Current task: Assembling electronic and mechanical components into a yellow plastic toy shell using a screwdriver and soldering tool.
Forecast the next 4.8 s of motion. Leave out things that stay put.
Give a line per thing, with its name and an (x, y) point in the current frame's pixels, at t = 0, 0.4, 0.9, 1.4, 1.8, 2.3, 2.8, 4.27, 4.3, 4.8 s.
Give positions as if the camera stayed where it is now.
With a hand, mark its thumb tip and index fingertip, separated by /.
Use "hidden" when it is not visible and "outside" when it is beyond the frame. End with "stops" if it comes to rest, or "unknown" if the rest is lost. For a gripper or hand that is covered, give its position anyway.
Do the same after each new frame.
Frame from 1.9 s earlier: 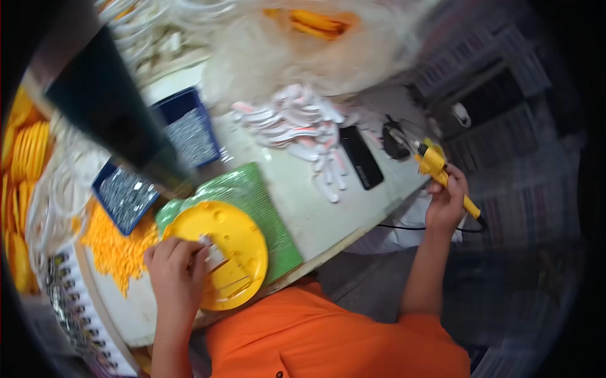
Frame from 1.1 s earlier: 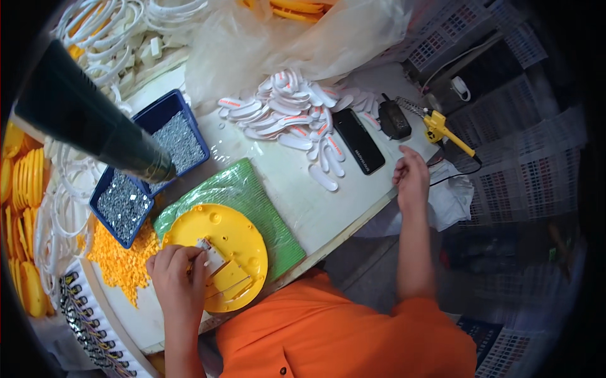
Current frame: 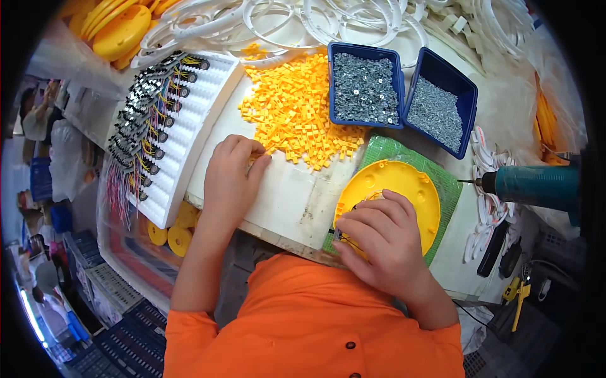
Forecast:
small wired switch: (338, 234) (350, 221) (346, 219) (347, 216) (346, 216) (347, 216) (342, 212) stops
small yellow switch cap: (266, 153) (260, 146) (342, 214) (342, 207) (341, 208) (341, 208) (339, 203) stops
left hand: (265, 159)/(260, 151) (263, 153)/(259, 147) (335, 216)/(335, 213) (337, 222)/(341, 203) (337, 216)/(338, 205) (338, 215)/(339, 205) (335, 209)/(337, 193) (327, 206)/(343, 191) stops
right hand: (343, 244)/(344, 226) (354, 234)/(356, 214) (354, 232)/(356, 213) (351, 237)/(350, 210) (351, 229)/(353, 208) (356, 229)/(353, 205) (349, 223)/(355, 200) (481, 169)/(484, 162) (478, 169)/(482, 162) (440, 166)/(441, 152)

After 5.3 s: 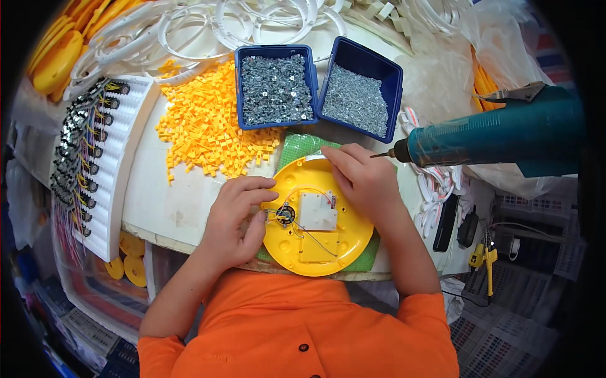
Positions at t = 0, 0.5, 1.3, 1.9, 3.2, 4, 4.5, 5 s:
yellow round base shell with battery compartment: (316, 216) (300, 212) (286, 211) (299, 205) (326, 175) stops
yellow round cover with center hole: hidden hidden hidden (496, 155) (323, 226) (301, 229) (290, 281) (298, 250)
white plastic ring: hidden hidden hidden hidden (214, 26) outside (297, 290) (306, 260)
left hand: (257, 214)/(271, 198) (247, 209)/(262, 199) (251, 213)/(253, 198) (242, 204)/(250, 193) (223, 9)/(212, 9) unknown
right hand: (337, 166)/(330, 153) (453, 125)/(455, 117) (471, 103)/(482, 98) (533, 180)/(534, 169) (400, 223)/(372, 196) (378, 217)/(352, 188) (347, 215)/(317, 195) (382, 233)/(356, 206)

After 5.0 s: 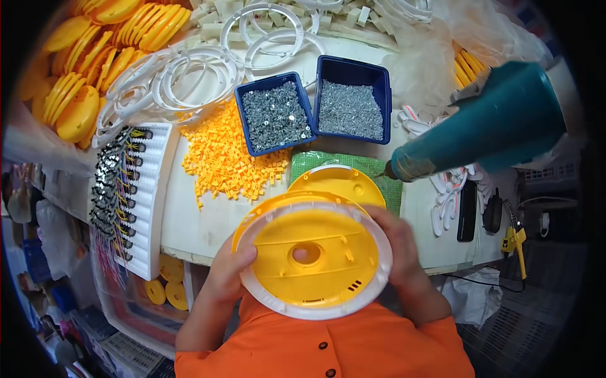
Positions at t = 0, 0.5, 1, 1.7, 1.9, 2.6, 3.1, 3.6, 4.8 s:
yellow round base shell with battery compartment: (338, 185) (338, 185) (338, 185) (338, 185) (338, 185) (338, 185) (328, 209) (335, 218) (348, 235)
white oval label insert: (331, 167) (331, 167) (331, 167) (331, 167) (331, 167) (331, 167) (331, 167) hidden (369, 220)
yellow round cover with center hole: (308, 251) (307, 248) (310, 249) (316, 252) (313, 247) (329, 245) (406, 257) (341, 221) (350, 255)
white plastic ring: (315, 260) (311, 257) (315, 252) (318, 256) (312, 252) (328, 249) (401, 261) (329, 231) hidden
left hand: (252, 250)/(276, 208) (214, 219)/(268, 206) (210, 225)/(270, 210) (260, 266)/(278, 216) (249, 241)/(254, 204) (260, 213)/(262, 210) (306, 234)/(299, 199) (286, 225)/(286, 199) (319, 266)/(307, 217)
right hand: (383, 228)/(360, 207) (375, 220)/(370, 201) (376, 218)/(373, 199) (376, 218)/(372, 199) (381, 238)/(371, 228) (380, 249)/(362, 228) (424, 274)/(395, 246) (357, 236)/(358, 207) (419, 231)/(387, 201)

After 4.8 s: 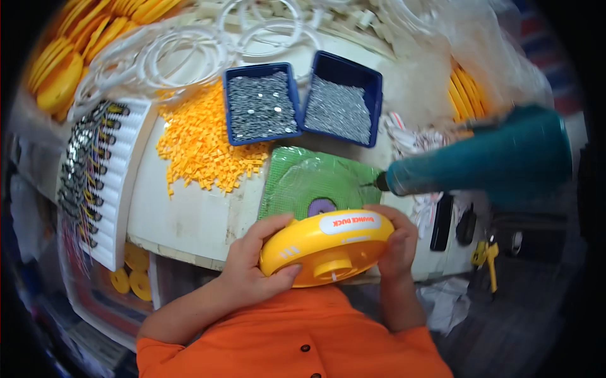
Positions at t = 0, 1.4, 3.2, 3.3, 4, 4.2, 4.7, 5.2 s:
yellow round base shell with battery compartment: (326, 236) (326, 210) stops
small silver screw: hidden hidden hidden hidden hidden hidden (366, 120) (353, 167)
left hand: (296, 268)/(286, 215) (324, 118)/(335, 103) (289, 169)/(295, 157) (288, 176)/(293, 165) (291, 238)/(298, 230) (298, 200)/(305, 191) (326, 109)/(325, 105) (308, 146)/(309, 141)
right hand: (405, 240)/(370, 205) (358, 105)/(357, 98) (355, 213)/(357, 206) (355, 213)/(357, 206) (352, 124)/(355, 117) (353, 120)/(353, 115) (372, 125)/(369, 121) (363, 170)/(362, 168)

